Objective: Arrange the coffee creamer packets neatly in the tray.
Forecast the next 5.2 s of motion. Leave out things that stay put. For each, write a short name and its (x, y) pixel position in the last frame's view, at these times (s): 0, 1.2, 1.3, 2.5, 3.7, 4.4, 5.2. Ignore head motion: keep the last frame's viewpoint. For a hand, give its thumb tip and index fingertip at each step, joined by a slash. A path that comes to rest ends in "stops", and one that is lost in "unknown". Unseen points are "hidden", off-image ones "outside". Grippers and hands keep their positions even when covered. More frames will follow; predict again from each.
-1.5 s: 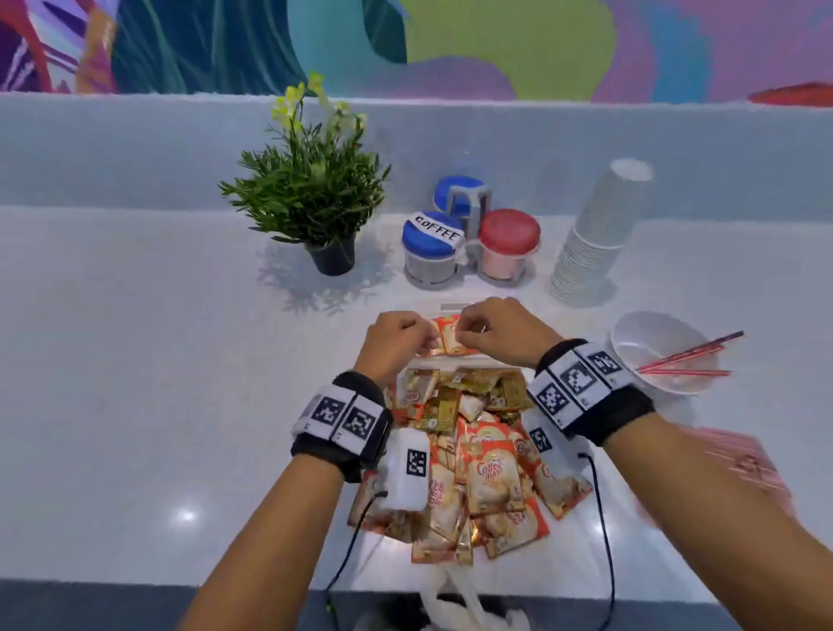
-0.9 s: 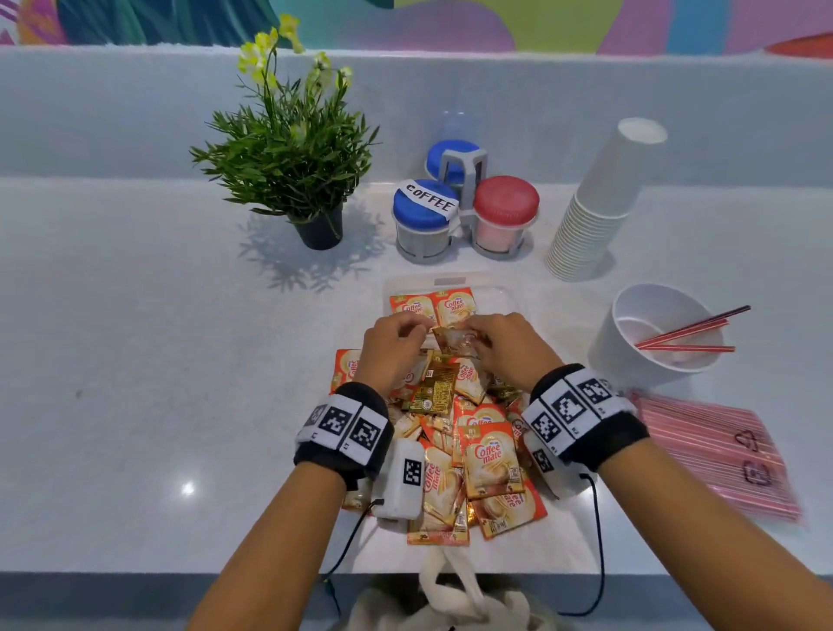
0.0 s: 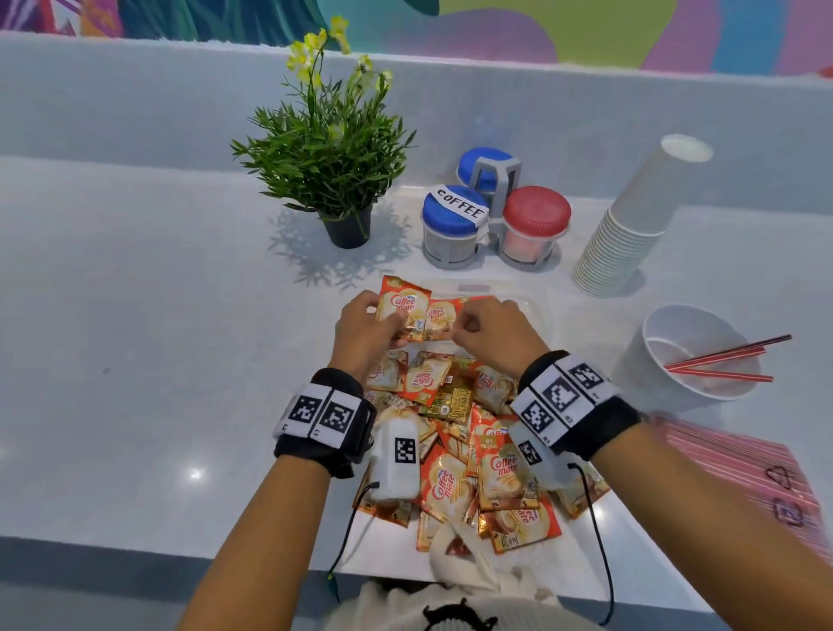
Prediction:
orange creamer packet: (442, 317) (442, 317) (442, 317) (442, 317) (437, 316) (453, 254) (437, 274)
orange creamer packet: hidden hidden hidden (476, 319) (402, 282) (406, 283) hidden
orange creamer packet: (404, 308) (426, 293) (424, 286) (419, 282) hidden hidden hidden
left hand: (403, 310)/(394, 307) (446, 299)/(446, 285) (445, 291)/(442, 275) (420, 281)/(424, 271) (402, 275)/(404, 264) (402, 273)/(405, 262) (431, 292)/(407, 262)
right hand: (453, 326)/(458, 332) (470, 293)/(484, 283) (472, 305)/(480, 302) (472, 313)/(497, 301) (434, 306)/(458, 304) (461, 261)/(462, 263) (449, 284)/(455, 271)

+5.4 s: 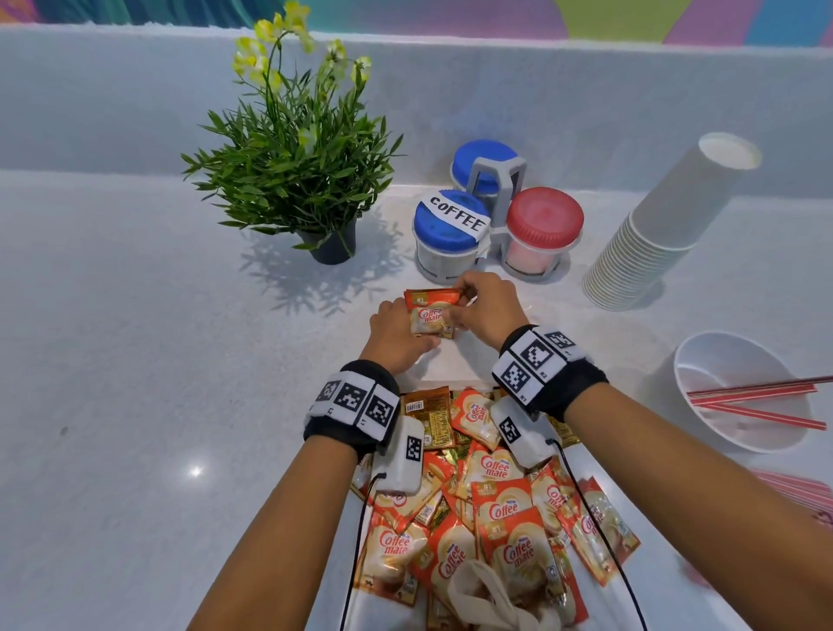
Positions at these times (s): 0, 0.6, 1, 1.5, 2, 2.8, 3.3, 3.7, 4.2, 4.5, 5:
orange creamer packet: (432, 314) (430, 315) (435, 355) (444, 368) stops
orange creamer packet: hidden hidden hidden hidden (449, 376) (462, 359) (454, 353) (479, 360) (468, 349) (478, 361) hidden
orange creamer packet: hidden hidden hidden hidden hidden (483, 424) (500, 411) (518, 366) (498, 374) (512, 374) (472, 376)
left hand: (443, 341)/(422, 313) (430, 339)/(409, 314) (409, 337)/(390, 315) (407, 400)/(417, 393) (427, 337)/(446, 368) (463, 350)/(469, 339) (454, 348)/(460, 337) (478, 339)/(498, 356) (490, 346)/(470, 333) (506, 378)/(496, 354) (467, 377)/(467, 361)
right hand: (446, 309)/(448, 294) (454, 317)/(446, 296) (451, 325)/(445, 309) (430, 458)/(425, 411) (464, 367)/(456, 351) (478, 421)/(505, 394) (491, 414)/(503, 395) (519, 349)/(527, 348) (494, 380)/(512, 373) (529, 379)/(520, 385) (487, 480)/(510, 448)

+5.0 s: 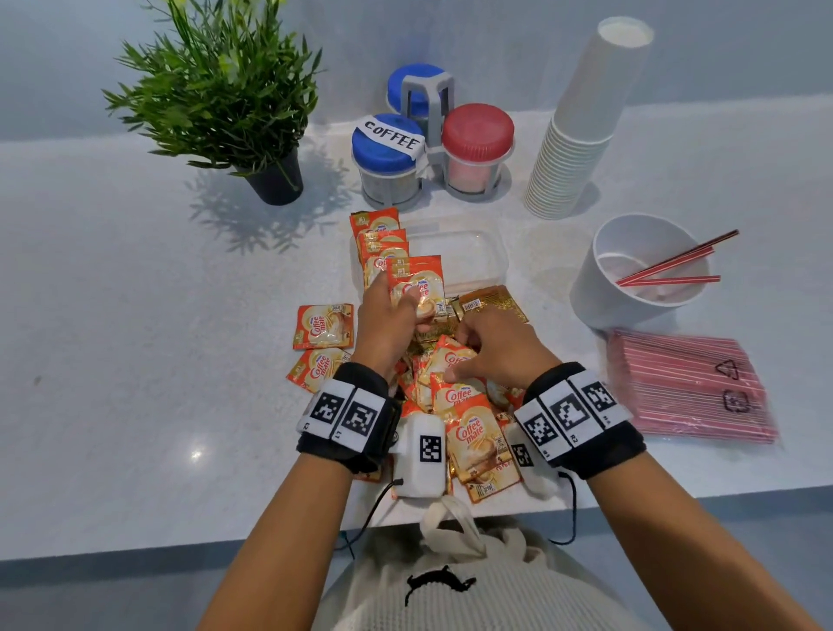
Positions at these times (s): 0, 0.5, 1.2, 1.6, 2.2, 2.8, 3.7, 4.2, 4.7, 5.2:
orange creamer packet: (452, 358) (473, 293) (435, 268) (406, 229) (387, 254) (386, 253) (372, 264) (376, 273) stops
orange creamer packet: (323, 327) (323, 327) (323, 327) (323, 327) (323, 327) (323, 327) (323, 327) (322, 325) (296, 297) (262, 299)
left hand: (411, 284)/(412, 272) (400, 275)/(397, 260) (436, 267)/(427, 242) (403, 229)/(395, 207) (369, 256)/(353, 231) (385, 286)/(364, 243) (347, 280)/(328, 260) (337, 332)/(304, 307) (316, 292)/(308, 269) (297, 286)/(296, 268)
right hand: (438, 372)/(459, 344) (466, 271)/(473, 273) (450, 250)/(453, 244) (413, 246)/(420, 236) (400, 266)/(405, 260) (396, 257)/(401, 226) (378, 241)/(366, 200) (351, 348)/(348, 347) (339, 291)/(337, 287) (334, 368)/(346, 332)

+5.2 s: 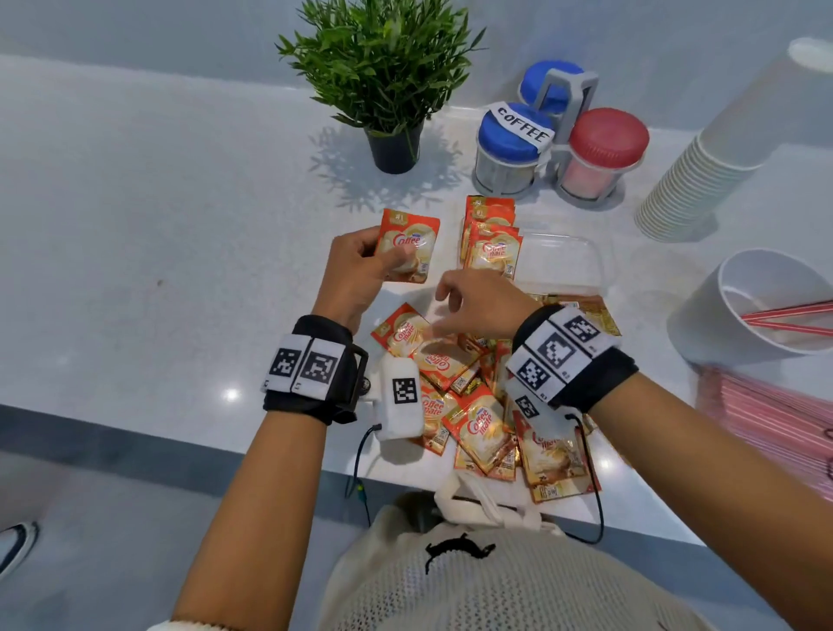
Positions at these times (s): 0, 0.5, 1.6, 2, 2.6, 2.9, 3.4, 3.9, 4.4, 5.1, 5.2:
orange creamer packet: (407, 245) (394, 278) (385, 277) hidden hidden hidden hidden hidden hidden hidden hidden
orange creamer packet: hidden hidden (418, 279) (363, 276) (390, 264) hidden hidden hidden hidden hidden hidden
orange creamer packet: (404, 330) (404, 330) (404, 330) (398, 334) (451, 265) (483, 257) (513, 226) (490, 251) (498, 261) (487, 252) (488, 252)
left hand: (412, 247)/(414, 231) (390, 268)/(400, 259) (397, 262)/(411, 264) (368, 266)/(366, 261) (395, 257)/(399, 244) (476, 214)/(485, 227) (489, 217)/(480, 197) (483, 262)/(465, 230) (484, 272)/(447, 218) (476, 271)/(473, 213) (483, 272)/(474, 216)
right hand: (424, 334)/(438, 303) (466, 303)/(460, 306) (433, 279)/(446, 288) (396, 341)/(423, 327) (459, 263)/(475, 270) (489, 259)/(490, 258) (526, 226)/(535, 221) (502, 246)/(509, 243) (502, 252)/(516, 224) (493, 259)/(513, 219) (484, 265)/(512, 216)

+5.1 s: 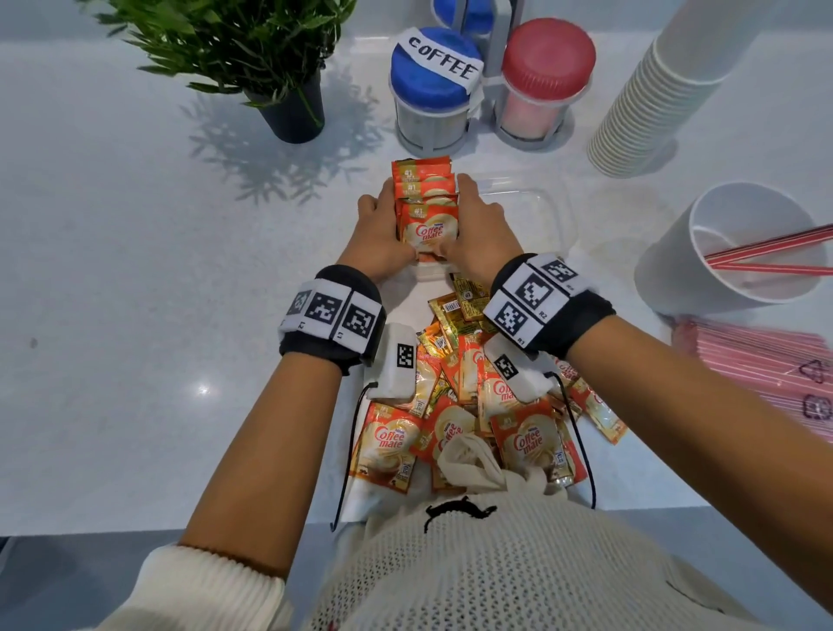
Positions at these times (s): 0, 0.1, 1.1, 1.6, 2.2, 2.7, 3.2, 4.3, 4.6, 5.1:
orange creamer packet: hidden hidden hidden hidden (494, 256) (536, 269) (514, 328) hidden hidden hidden
orange creamer packet: hidden hidden (530, 448) (530, 448) (530, 448) (530, 448) (525, 444) (513, 329) (476, 307) (476, 273)
orange creamer packet: hidden hidden (507, 397) (507, 397) (507, 397) (507, 397) (507, 397) (507, 397) (508, 380) (538, 326)
left hand: (419, 255)/(403, 182) (428, 255)/(405, 187) (423, 238)/(389, 189) (436, 266)/(447, 255) (452, 254)/(455, 231) (529, 280)/(506, 295) (497, 325)/(487, 335) (525, 331)/(516, 305) (485, 306)/(482, 288) (482, 269)/(477, 247)
right hand: (436, 237)/(451, 182) (427, 247)/(449, 180) (484, 213)/(484, 164) (488, 315)/(461, 276) (495, 276)/(490, 243) (542, 276)/(526, 271) (519, 470)/(523, 374) (522, 326)/(546, 327) (499, 390)/(509, 333) (528, 318)/(542, 312)

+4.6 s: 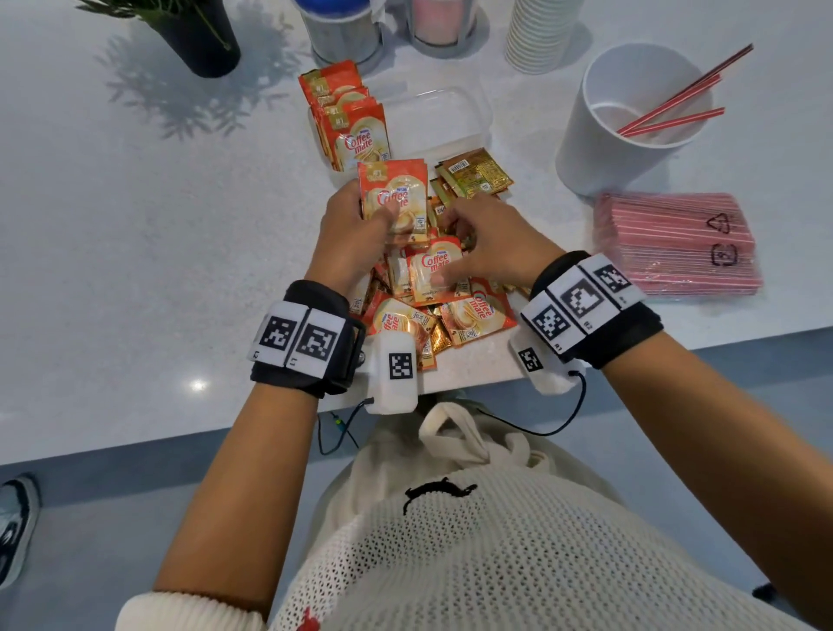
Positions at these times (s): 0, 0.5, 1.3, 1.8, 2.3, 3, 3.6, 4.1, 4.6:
orange creamer packet: (394, 198) (387, 161) hidden hidden hidden hidden hidden hidden hidden
orange creamer packet: (436, 267) (442, 194) (389, 24) (399, 81) (396, 93) (389, 88) stops
orange creamer packet: hidden hidden (418, 252) (418, 252) (418, 252) (418, 252) (424, 238) (408, 199) (352, 215)
orange creamer packet: (474, 314) (474, 314) (474, 314) (474, 314) (474, 314) (474, 314) (474, 314) (474, 314) (444, 276)
left hand: (401, 194)/(401, 182) (390, 153)/(389, 140) (376, 19)/(353, 16) (341, 157)/(313, 122) (339, 148)/(322, 116) (357, 145)/(369, 136) (397, 234)/(413, 230) (409, 195)/(419, 184) (348, 212)/(361, 198)
right hand: (429, 278)/(436, 227) (439, 195)/(447, 183) (404, 57)/(415, 42) (414, 100)/(422, 88) (410, 101)/(419, 106) (403, 217)/(405, 191) (432, 242)/(438, 216) (411, 175)/(444, 175) (385, 341)/(392, 285)

